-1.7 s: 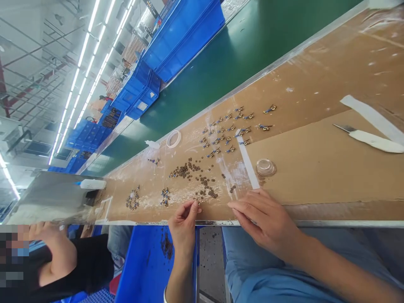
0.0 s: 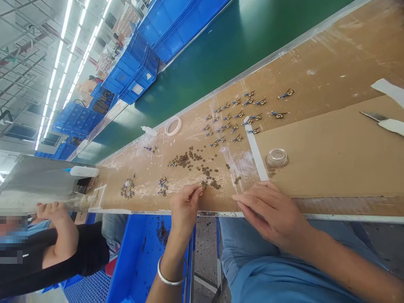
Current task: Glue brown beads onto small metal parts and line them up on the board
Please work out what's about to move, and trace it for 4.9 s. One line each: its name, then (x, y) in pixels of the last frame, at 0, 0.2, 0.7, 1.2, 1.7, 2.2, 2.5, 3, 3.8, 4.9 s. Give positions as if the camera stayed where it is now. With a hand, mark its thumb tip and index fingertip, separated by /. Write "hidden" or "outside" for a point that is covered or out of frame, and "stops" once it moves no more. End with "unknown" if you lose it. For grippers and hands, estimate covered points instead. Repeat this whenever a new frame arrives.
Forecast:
small metal part with blue stem: (203, 185) (204, 185) (205, 184) (204, 190) (228, 216) (230, 212) (200, 139) (213, 143) stops
left hand: (200, 189)/(203, 189) (200, 188)/(204, 188) (202, 188)/(206, 188) (205, 192)/(206, 191) (227, 225)/(225, 219) (224, 217)/(226, 217) (196, 138)/(195, 143) (184, 156)/(186, 157) (188, 200)/(193, 196) (163, 180)/(168, 179)
right hand: (241, 202)/(234, 201) (241, 201)/(234, 201) (241, 201)/(234, 201) (241, 203)/(231, 203) (242, 224)/(232, 224) (245, 221)/(235, 218) (241, 200)/(228, 199) (241, 202)/(231, 200) (239, 204)/(230, 203) (240, 200)/(230, 200)

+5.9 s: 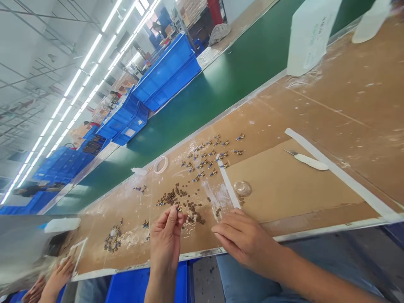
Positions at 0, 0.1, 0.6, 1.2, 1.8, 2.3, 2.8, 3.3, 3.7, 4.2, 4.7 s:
small metal part with blue stem: (177, 206) (191, 203) (240, 181) (250, 180) (185, 219) (175, 232) (175, 233) (176, 232) (177, 229) (178, 231) (182, 229)
left hand: (177, 208)/(179, 206) (189, 206)/(190, 204) (228, 187)/(227, 184) (234, 185)/(235, 184) (183, 221)/(181, 220) (178, 232)/(179, 232) (180, 232)/(182, 231) (180, 231)/(183, 232) (180, 226)/(181, 228) (182, 230)/(183, 231) (183, 228)/(186, 231)
right hand: (219, 231)/(215, 237) (219, 231)/(217, 237) (219, 229)/(221, 236) (221, 226)/(223, 231) (221, 231)/(217, 236) (219, 238)/(213, 238) stops

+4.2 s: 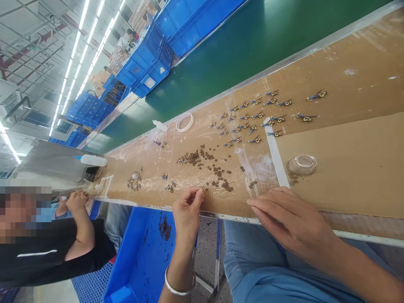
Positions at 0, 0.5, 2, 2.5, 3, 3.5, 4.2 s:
small metal part with blue stem: (204, 189) (206, 189) (234, 217) (238, 221) (217, 138) (221, 133) (221, 133)
left hand: (204, 189)/(203, 190) (205, 187)/(205, 191) (233, 218)/(233, 220) (236, 224)/(238, 225) (218, 137)/(217, 140) (169, 177)/(172, 178) (181, 184)/(182, 180)
right hand: (259, 207)/(248, 205) (260, 207)/(251, 205) (245, 221)/(238, 219) (252, 226)/(241, 225) (251, 205)/(239, 203) (250, 211)/(239, 205) (250, 211)/(239, 207)

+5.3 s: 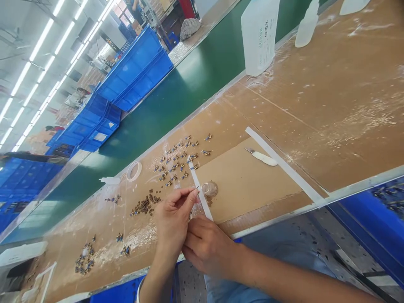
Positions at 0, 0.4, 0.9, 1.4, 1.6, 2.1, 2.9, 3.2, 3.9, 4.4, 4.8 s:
small metal part with blue stem: (198, 189) (200, 187) (180, 202) (163, 240) (166, 242) (166, 245) (175, 241) (175, 237) (176, 234) (178, 233) (174, 238)
left hand: (197, 191)/(195, 190) (201, 191)/(200, 189) (180, 205)/(178, 203) (161, 244)/(159, 242) (162, 244)/(161, 243) (160, 249)/(161, 246) (169, 245)/(170, 243) (170, 240)/(173, 237) (172, 237)/(176, 236) (174, 237)/(178, 237) (170, 240)/(172, 238)
right hand: (181, 242)/(183, 248) (183, 240)/(183, 245) (181, 246)/(182, 253) (184, 243)/(176, 246) (180, 233)/(172, 234) (176, 231)/(172, 234) (180, 239)/(171, 243) (183, 236)/(173, 240) stops

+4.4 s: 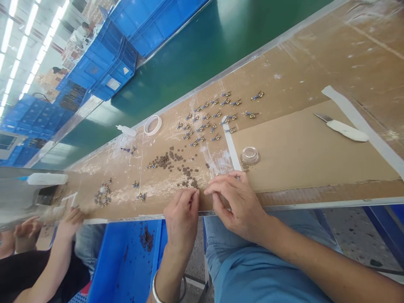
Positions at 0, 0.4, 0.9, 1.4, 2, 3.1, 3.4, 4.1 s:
small metal part with blue stem: (198, 190) (195, 193) (198, 214) (201, 219) (196, 175) (215, 148) stops
small metal part with blue stem: hidden hidden hidden hidden hidden (133, 198) (171, 182) (241, 147)
left hand: (196, 193)/(200, 194) (193, 194)/(194, 193) (194, 222)/(195, 215) (195, 233)/(198, 228) (195, 176)/(195, 177) (136, 196)/(138, 196) (167, 185)/(167, 180) (235, 152)/(239, 150)
right hand: (217, 192)/(208, 193) (216, 192)/(205, 193) (204, 213)/(198, 214) (209, 222)/(197, 223) (215, 203)/(204, 202) (213, 208)/(201, 206) (212, 204)/(202, 204) (214, 199)/(214, 204)

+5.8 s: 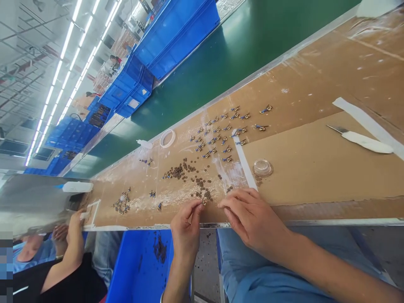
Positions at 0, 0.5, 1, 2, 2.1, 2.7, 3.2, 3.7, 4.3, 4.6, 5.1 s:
small metal part with blue stem: (204, 202) (206, 203) (209, 201) (211, 198) (211, 198) (212, 198) (211, 211) (215, 227) (212, 231) (205, 229) (210, 233)
left hand: (201, 205)/(203, 202) (202, 207)/(206, 204) (206, 204)/(211, 201) (208, 200)/(210, 201) (208, 200)/(211, 201) (210, 200)/(213, 203) (204, 220)/(207, 212) (203, 246)/(216, 236) (207, 238)/(210, 232) (207, 234)/(205, 227) (211, 235)/(208, 230)
right hand: (228, 208)/(221, 209) (223, 205)/(214, 204) (230, 203)/(220, 204) (233, 202)/(224, 202) (233, 202)/(224, 203) (233, 202)/(224, 203) (225, 207)/(213, 204) (222, 228)/(214, 228) (223, 231)/(211, 232) (218, 233)/(208, 235) (219, 233)/(211, 236)

